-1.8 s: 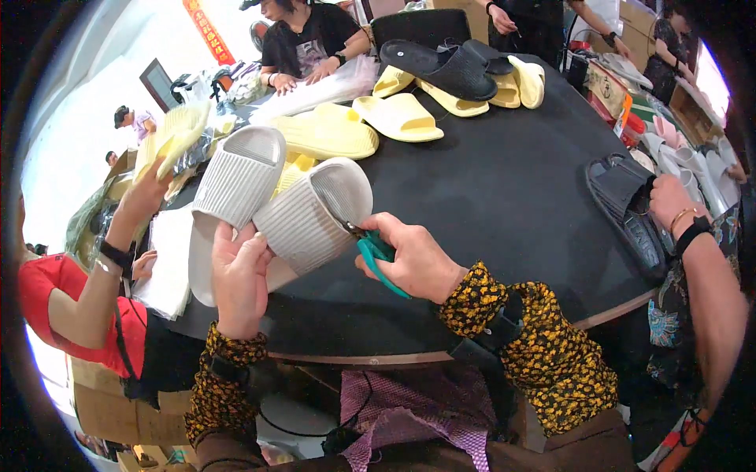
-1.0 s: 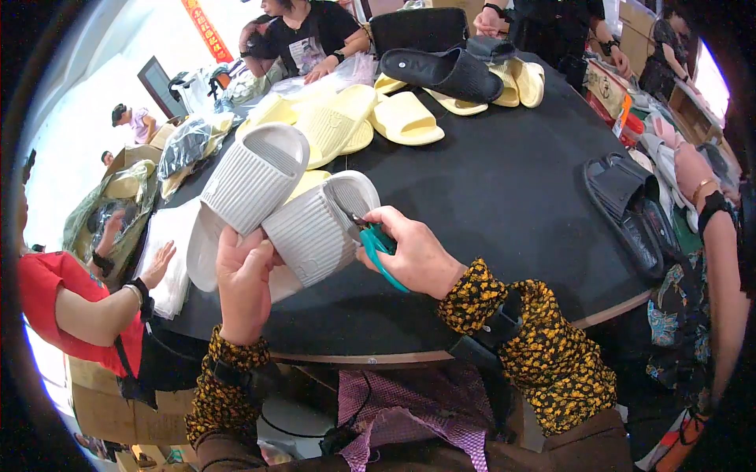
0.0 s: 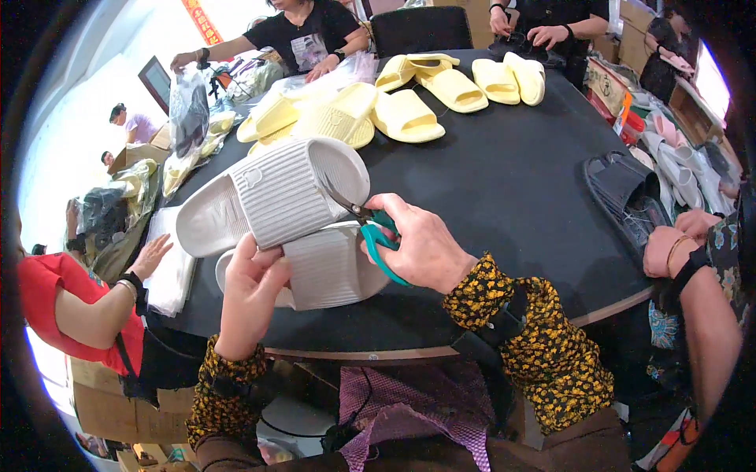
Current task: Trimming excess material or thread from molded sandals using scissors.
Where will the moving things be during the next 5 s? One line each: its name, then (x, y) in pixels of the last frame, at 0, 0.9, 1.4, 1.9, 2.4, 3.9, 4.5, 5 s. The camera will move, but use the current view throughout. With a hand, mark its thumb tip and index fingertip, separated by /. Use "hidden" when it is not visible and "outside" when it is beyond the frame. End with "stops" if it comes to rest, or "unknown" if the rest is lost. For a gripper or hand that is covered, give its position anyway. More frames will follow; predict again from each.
teal-handled scissors: (369, 224) (373, 221) (374, 223) (388, 202) (403, 189) (478, 155) (494, 147) (453, 151)
light gray ribbed sandal: (274, 198) (278, 197) (284, 195) (279, 198) (303, 185) (391, 68) (437, 82) (309, 70)
light gray ribbed sandal: (313, 267) (319, 271) (322, 273) (323, 270) (334, 270) (427, 138) (480, 133) (333, 157)
left hand: (283, 260)/(281, 231) (291, 268)/(286, 232) (289, 264)/(284, 233) (282, 261)/(279, 235) (303, 253)/(300, 221) (398, 116)/(398, 106) (451, 98)/(451, 96) (306, 114)/(303, 94)
right hand: (369, 240)/(373, 205) (367, 238)/(375, 206) (365, 243)/(372, 209) (375, 218)/(388, 184) (386, 205)/(404, 177) (443, 173)/(463, 133) (472, 149)/(484, 126) (426, 165)/(448, 136)

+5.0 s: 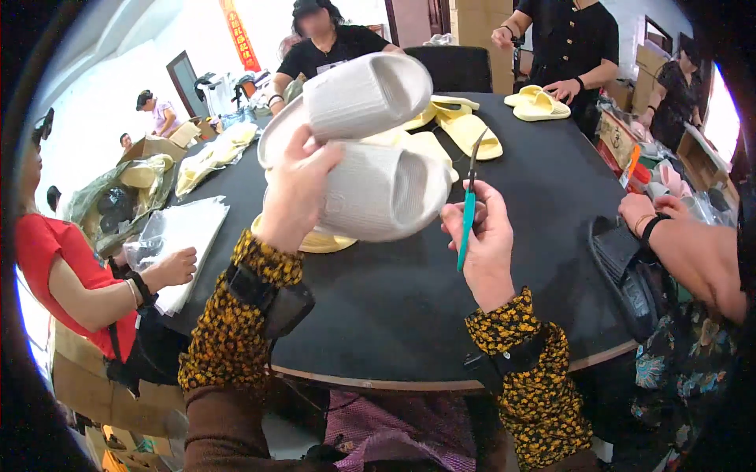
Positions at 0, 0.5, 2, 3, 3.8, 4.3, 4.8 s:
teal-handled scissors: (470, 198) (466, 210) (461, 227) (407, 260) (432, 247) (433, 247) (403, 290)
light gray ribbed sandal: (348, 104) (365, 219) (391, 274) (368, 319) (405, 313) (391, 319) (272, 316)
light gray ribbed sandal: (360, 191) (357, 308) (292, 365) (295, 355) (331, 362) (328, 369) (242, 391)
left hand: (341, 146)/(339, 126) (343, 268)/(353, 241) (291, 363)/(296, 319) (292, 390)/(282, 318) (286, 394)/(271, 365) (257, 401)/(265, 372) (215, 410)/(210, 381)
right hand: (444, 209)/(467, 184) (443, 218)/(456, 196) (456, 256)/(451, 221) (404, 287)/(397, 257) (434, 279)/(422, 244) (424, 267)/(418, 248) (408, 306)/(397, 287)

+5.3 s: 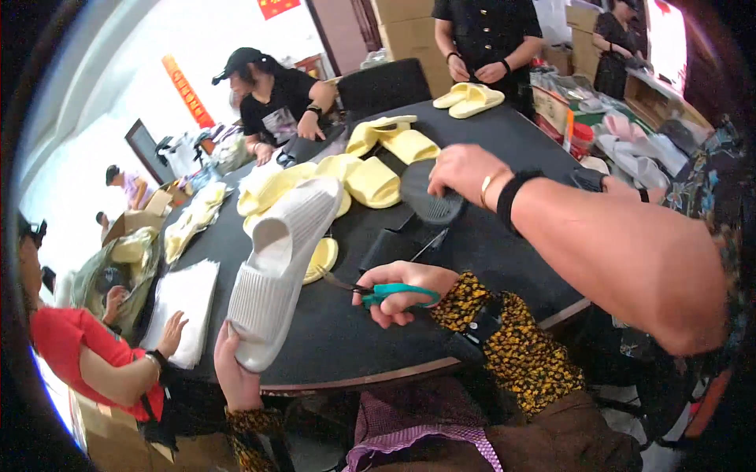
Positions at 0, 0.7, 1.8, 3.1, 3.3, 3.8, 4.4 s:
teal-handled scissors: (376, 291) (366, 320) (375, 253) (376, 254) (376, 253) (373, 259) (371, 261)
light gray ribbed sandal: (298, 224) (471, 164) stops
light gray ribbed sandal: (265, 302) (458, 183) stops
pale yellow ribbed sandal: (317, 260) (317, 260) (305, 342) (311, 334) stops
pale yellow ribbed sandal: hidden hidden (310, 272) (324, 275) (327, 257) (325, 256) (332, 259)
left hand: (232, 333)/(236, 311) (329, 227)/(325, 216) (285, 329)/(293, 316) (306, 277)/(316, 259) (312, 258)/(318, 229) (306, 298)/(301, 278) (314, 299)/(316, 281)
right hand: (382, 315)/(359, 305) (381, 336)/(355, 325) (374, 263)/(364, 258) (371, 263)/(363, 260) (370, 261)/(365, 260) (370, 269)/(363, 265) (368, 271)/(360, 266)

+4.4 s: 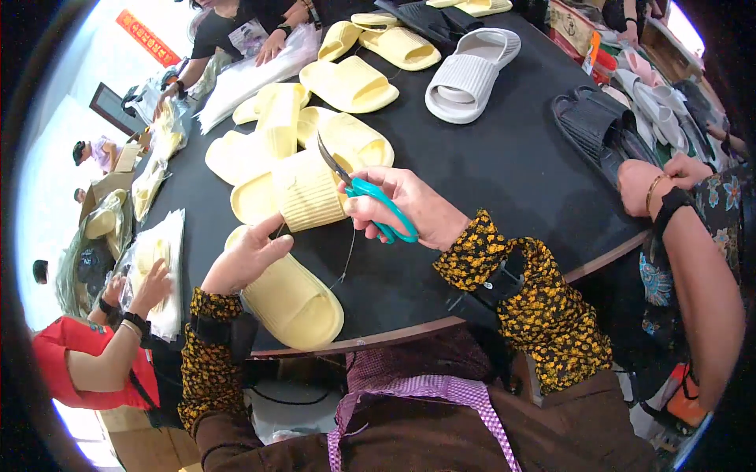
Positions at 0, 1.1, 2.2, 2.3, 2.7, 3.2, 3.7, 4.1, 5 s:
teal-handled scissors: (354, 188) (356, 194) (355, 199) (351, 202) (349, 202) (354, 192) (347, 206) (349, 203) (364, 188)
pale yellow ribbed sandal: (287, 293) (284, 289) (264, 247) (270, 244) (280, 243) (280, 246) (283, 245) (282, 245) (265, 259)
pale yellow ribbed sandal: (301, 191) (277, 214) (217, 209) (224, 205) (233, 200) (232, 205) (234, 206) (235, 202) (224, 211)
left hand: (287, 239)/(289, 214) (259, 255)/(272, 245) (253, 252)/(236, 219) (269, 253)/(246, 218) (284, 260)/(254, 222) (281, 265)/(248, 229) (281, 264)/(253, 230) (280, 264)/(254, 230) (258, 277)/(234, 236)
right hand: (351, 205)/(340, 195) (351, 212)/(345, 200) (351, 216)/(342, 204) (350, 218)/(340, 209) (349, 212)/(337, 219) (356, 195)/(341, 205) (349, 207)/(335, 222) (350, 207)/(336, 219) (355, 207)/(357, 172)

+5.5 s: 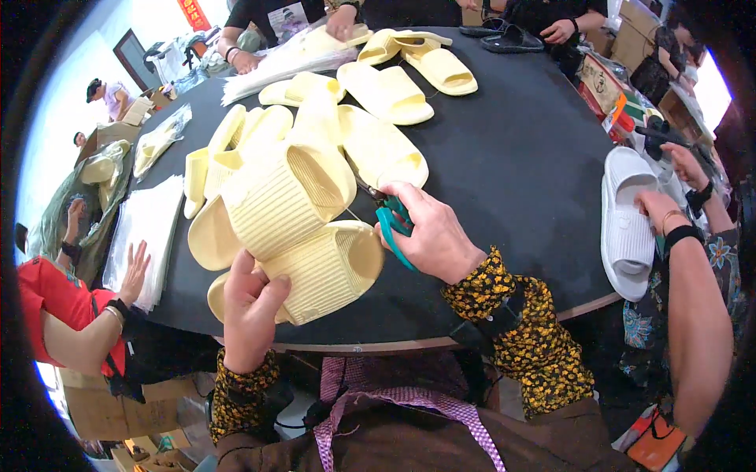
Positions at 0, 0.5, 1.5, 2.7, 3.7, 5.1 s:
teal-handled scissors: (384, 206) (384, 208) (388, 201) (401, 195) (386, 216) (394, 220)
pale yellow ribbed sandal: (305, 274) (304, 272) (307, 278) (330, 280) (301, 315) (301, 315)
pale yellow ribbed sandal: (272, 203) (269, 205) (277, 205) (319, 198) (308, 239) (308, 239)
left hand: (282, 281)/(269, 234) (281, 276)/(270, 230) (288, 280)/(283, 236) (290, 254)/(297, 233) (247, 255)/(266, 251) (223, 269)/(242, 260)
right hand: (382, 225)/(385, 190) (383, 227)/(385, 191) (390, 218)/(393, 184) (390, 210)/(400, 179) (389, 227)/(390, 199) (389, 233)/(392, 201)

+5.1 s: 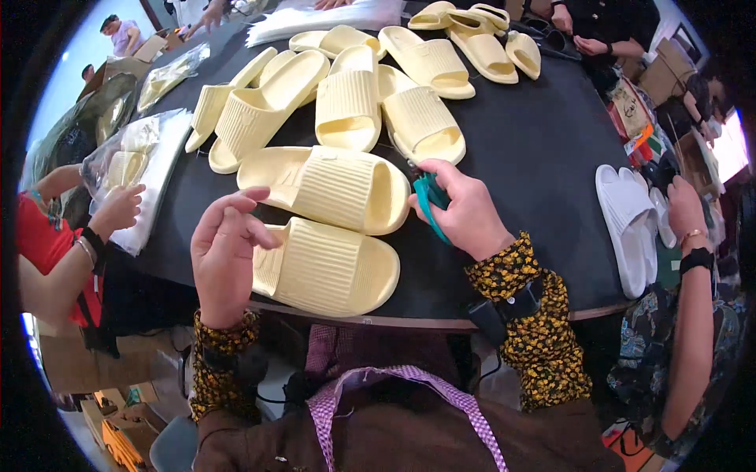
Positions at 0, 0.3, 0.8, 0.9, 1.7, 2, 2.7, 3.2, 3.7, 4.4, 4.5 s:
teal-handled scissors: (422, 185) (425, 172) (422, 227) (420, 239) (419, 256) (415, 254) (417, 255) (414, 254) (418, 256) stops
pale yellow ribbed sandal: (313, 268) (313, 268) (307, 267) (306, 267) stops
left hand: (227, 207)/(251, 199) (231, 218)/(252, 212) (296, 244)/(284, 201) (296, 243)/(283, 198) (292, 238)/(286, 203) stops
right hand: (415, 198)/(423, 166) (415, 190)/(426, 161) (416, 248)/(416, 208) (423, 259)/(421, 220) (427, 271)/(422, 249) (423, 270)/(417, 246) (424, 273)/(418, 250) (420, 274)/(416, 253) (421, 280)/(417, 254) stops

